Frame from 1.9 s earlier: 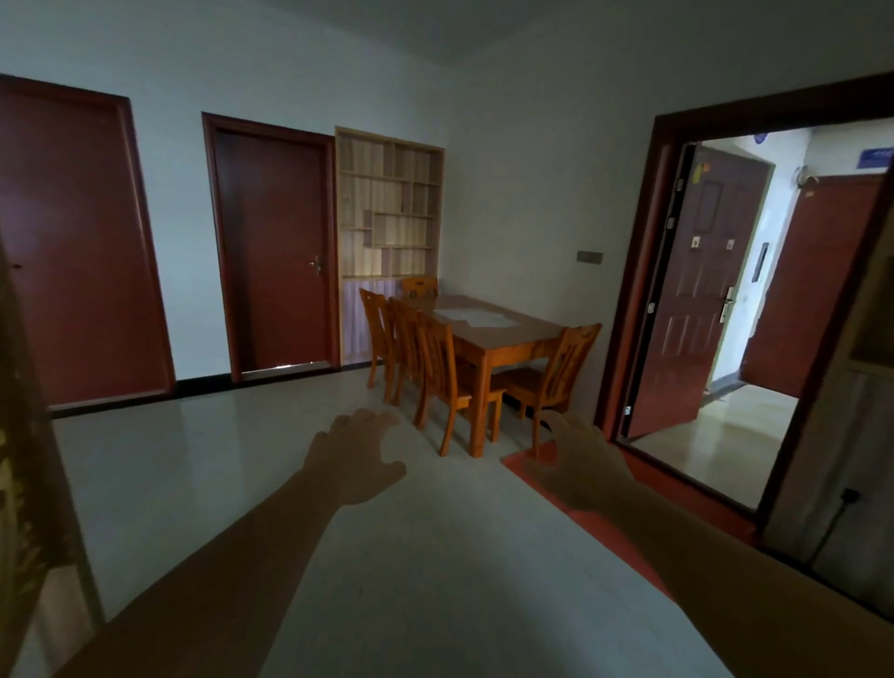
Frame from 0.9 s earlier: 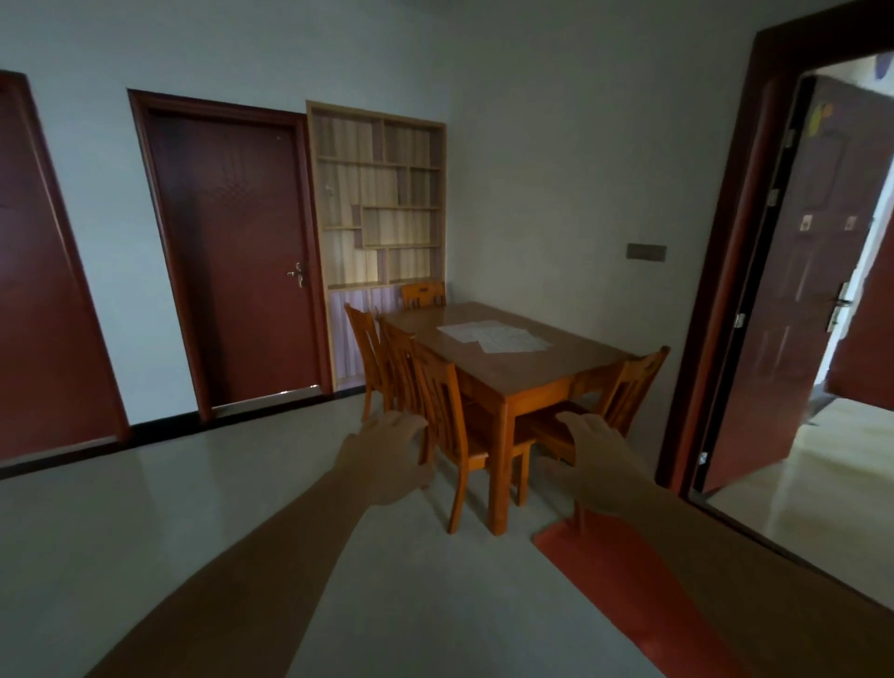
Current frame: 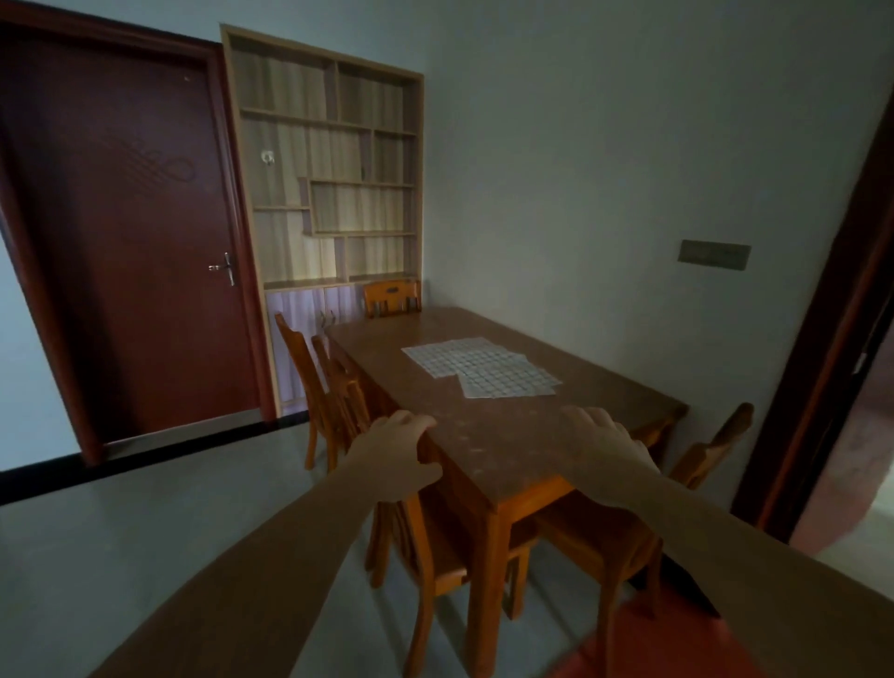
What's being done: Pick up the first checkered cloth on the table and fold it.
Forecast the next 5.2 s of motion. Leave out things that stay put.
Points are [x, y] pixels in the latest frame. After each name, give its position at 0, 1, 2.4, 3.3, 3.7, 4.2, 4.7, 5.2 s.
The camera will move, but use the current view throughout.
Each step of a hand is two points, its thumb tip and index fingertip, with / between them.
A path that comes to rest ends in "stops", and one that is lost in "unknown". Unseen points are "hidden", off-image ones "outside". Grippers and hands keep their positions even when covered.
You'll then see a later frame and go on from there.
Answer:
white cloth with black checks: [504, 375] [504, 375] [507, 388] [515, 429] [518, 430] [518, 433] [537, 406] [548, 350]
left hand: [442, 464]/[435, 420] [477, 363]/[472, 354] [492, 392]/[489, 394] [497, 435]/[487, 428] [508, 436]/[501, 417] [496, 422]/[494, 423] [509, 385]/[506, 384] [531, 327]/[529, 320]
right hand: [540, 445]/[559, 404] [506, 360]/[517, 350] [496, 398]/[501, 400] [519, 433]/[528, 419] [514, 428]/[525, 418] [527, 433]/[526, 429] [546, 389]/[547, 387] [556, 322]/[564, 329]

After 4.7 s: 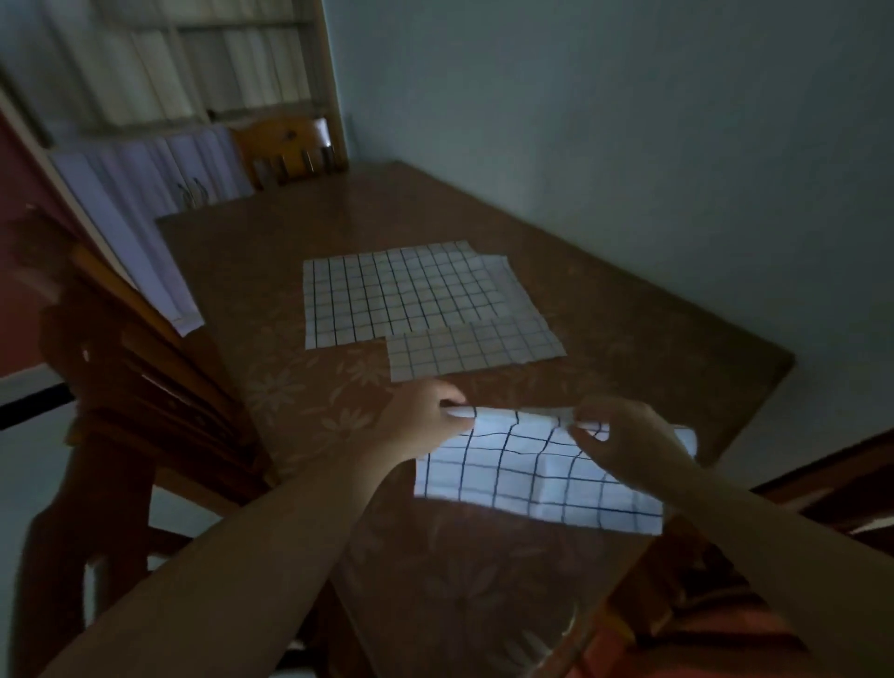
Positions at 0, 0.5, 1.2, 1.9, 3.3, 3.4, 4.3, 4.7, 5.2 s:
white cloth with black checks: [542, 466] [619, 442] [523, 444] [416, 328] [409, 266] [444, 285] [577, 320] [569, 262] [504, 297]
left hand: [473, 419]/[466, 410] [558, 371]/[546, 324] [432, 212]/[365, 209] outside outside outside unknown
right hand: [565, 429]/[567, 419] [661, 328]/[707, 372] [672, 181]/[655, 187] outside outside unknown

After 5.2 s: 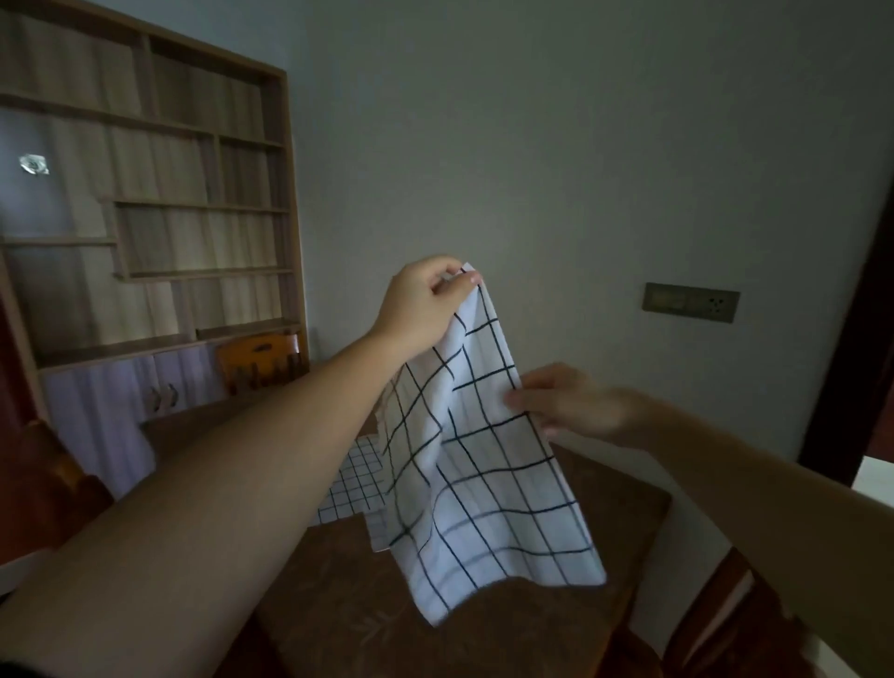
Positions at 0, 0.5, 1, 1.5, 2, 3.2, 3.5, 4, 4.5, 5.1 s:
white cloth with black checks: [475, 461] [543, 448] [534, 467] [520, 471] [517, 458] [518, 459] [518, 446] [511, 455] [518, 461] [524, 467]
left hand: [475, 273]/[470, 287] [456, 367]/[459, 411] [489, 378]/[475, 378] [460, 388]/[450, 391] [446, 401]/[431, 394] [481, 370]/[484, 372] [472, 357]/[474, 360] [463, 356]/[470, 357] [467, 348]/[480, 359] [501, 327]/[512, 347]
right hand: [500, 394]/[530, 413] [578, 322]/[573, 344] [599, 369]/[595, 380] [615, 386]/[611, 370] [609, 396]/[603, 374] [572, 389]/[598, 407] [582, 359]/[570, 370] [573, 355]/[588, 371] [583, 360]/[601, 377] [532, 329]/[560, 362]

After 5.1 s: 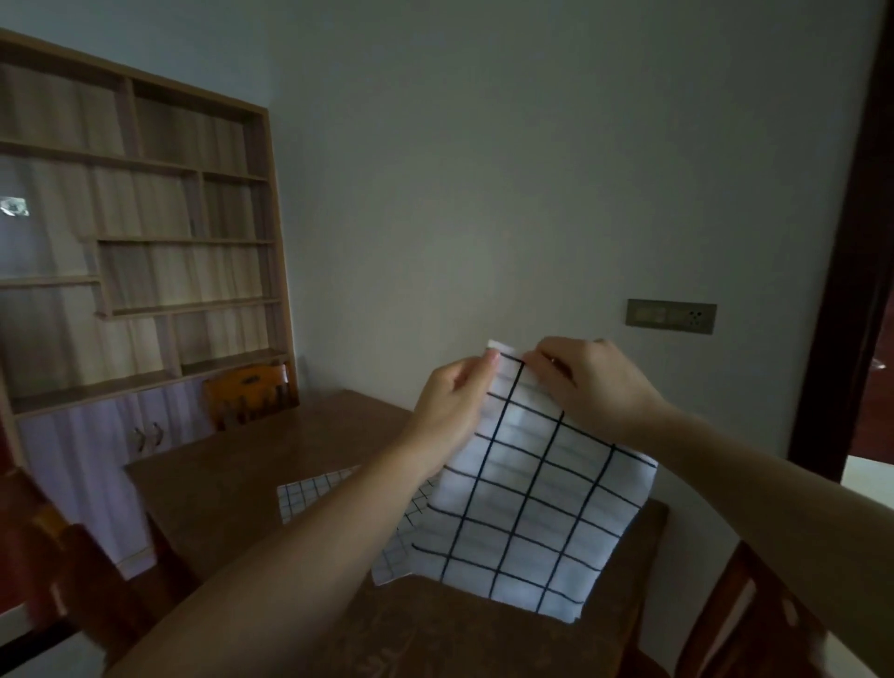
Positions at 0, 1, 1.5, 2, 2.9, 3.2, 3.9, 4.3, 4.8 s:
white cloth with black checks: [528, 489] [491, 412] [502, 428] [520, 434] [523, 461] [524, 465] [537, 444] [526, 424] [541, 387]
left hand: [498, 353]/[509, 372] [445, 383]/[449, 401] [436, 416]/[450, 402] [428, 377]/[451, 401] [475, 386]/[483, 391] [470, 383]/[474, 373] [505, 338]/[492, 368] [505, 321]/[454, 356] [481, 256]/[508, 313]
right hand: [528, 354]/[557, 385] [552, 397]/[518, 401] [545, 411]/[527, 417] [595, 410]/[554, 410] [545, 364]/[544, 394] [555, 352]/[555, 394] [561, 365]/[578, 412] [575, 376]/[589, 425] [551, 351]/[556, 376]

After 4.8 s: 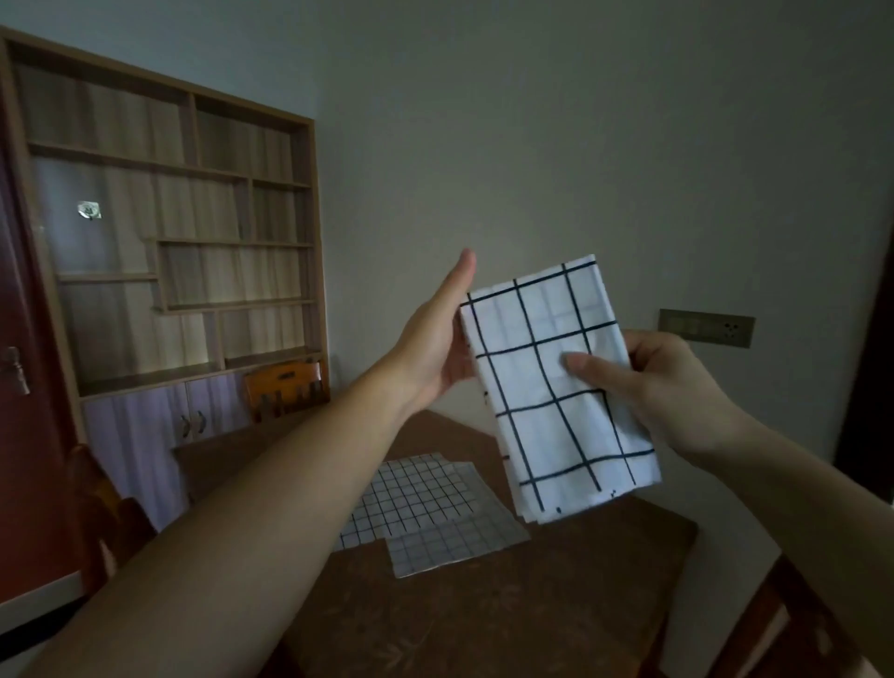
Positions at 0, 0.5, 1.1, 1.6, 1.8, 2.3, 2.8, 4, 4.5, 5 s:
white cloth with black checks: [556, 387] [562, 366] [568, 395] [574, 423] [592, 461] [557, 434] [542, 394] [583, 466] [788, 620] [758, 620]
left hand: [503, 264]/[528, 317] [517, 370]/[525, 363] [504, 349]/[533, 363] [528, 395]/[531, 404] [559, 415]/[555, 427] [526, 396]/[531, 405] [501, 377]/[508, 382] [560, 478]/[551, 523] [709, 568]/[669, 547] [696, 601]/[693, 609]
right hand: [567, 354]/[572, 378] [598, 380]/[574, 384] [624, 372]/[613, 389] [608, 370]/[592, 378] [569, 368]/[606, 408] [560, 386]/[597, 433] [558, 415]/[558, 435] [601, 478]/[594, 490] [797, 652]/[782, 653] [780, 628]/[774, 638]

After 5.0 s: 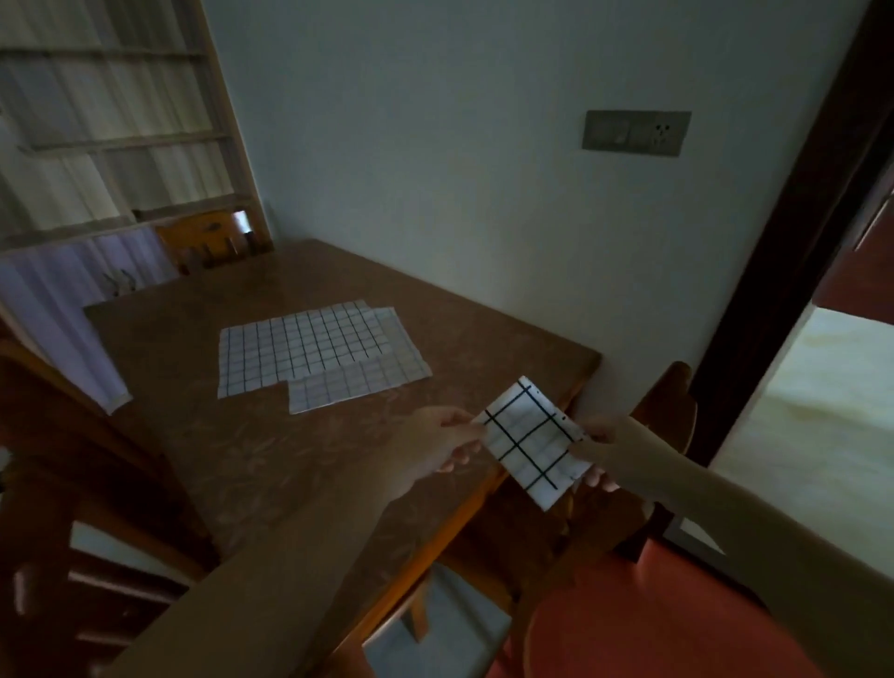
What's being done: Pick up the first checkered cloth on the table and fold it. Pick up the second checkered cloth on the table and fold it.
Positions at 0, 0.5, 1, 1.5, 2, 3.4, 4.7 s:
white cloth with black checks: [534, 442] [518, 390] [513, 395] [509, 405] [510, 404] [463, 395] hidden
left hand: [487, 427]/[486, 433] [491, 391]/[493, 397] [496, 415]/[498, 422] [503, 430]/[491, 420] [508, 421]/[499, 415] [269, 371]/[257, 365] [284, 361]/[259, 356]
right hand: [570, 446]/[564, 455] [537, 385]/[537, 386] [532, 393]/[534, 398] [525, 402]/[527, 404] [529, 400]/[530, 403] [373, 353]/[380, 328] [326, 350]/[340, 341]

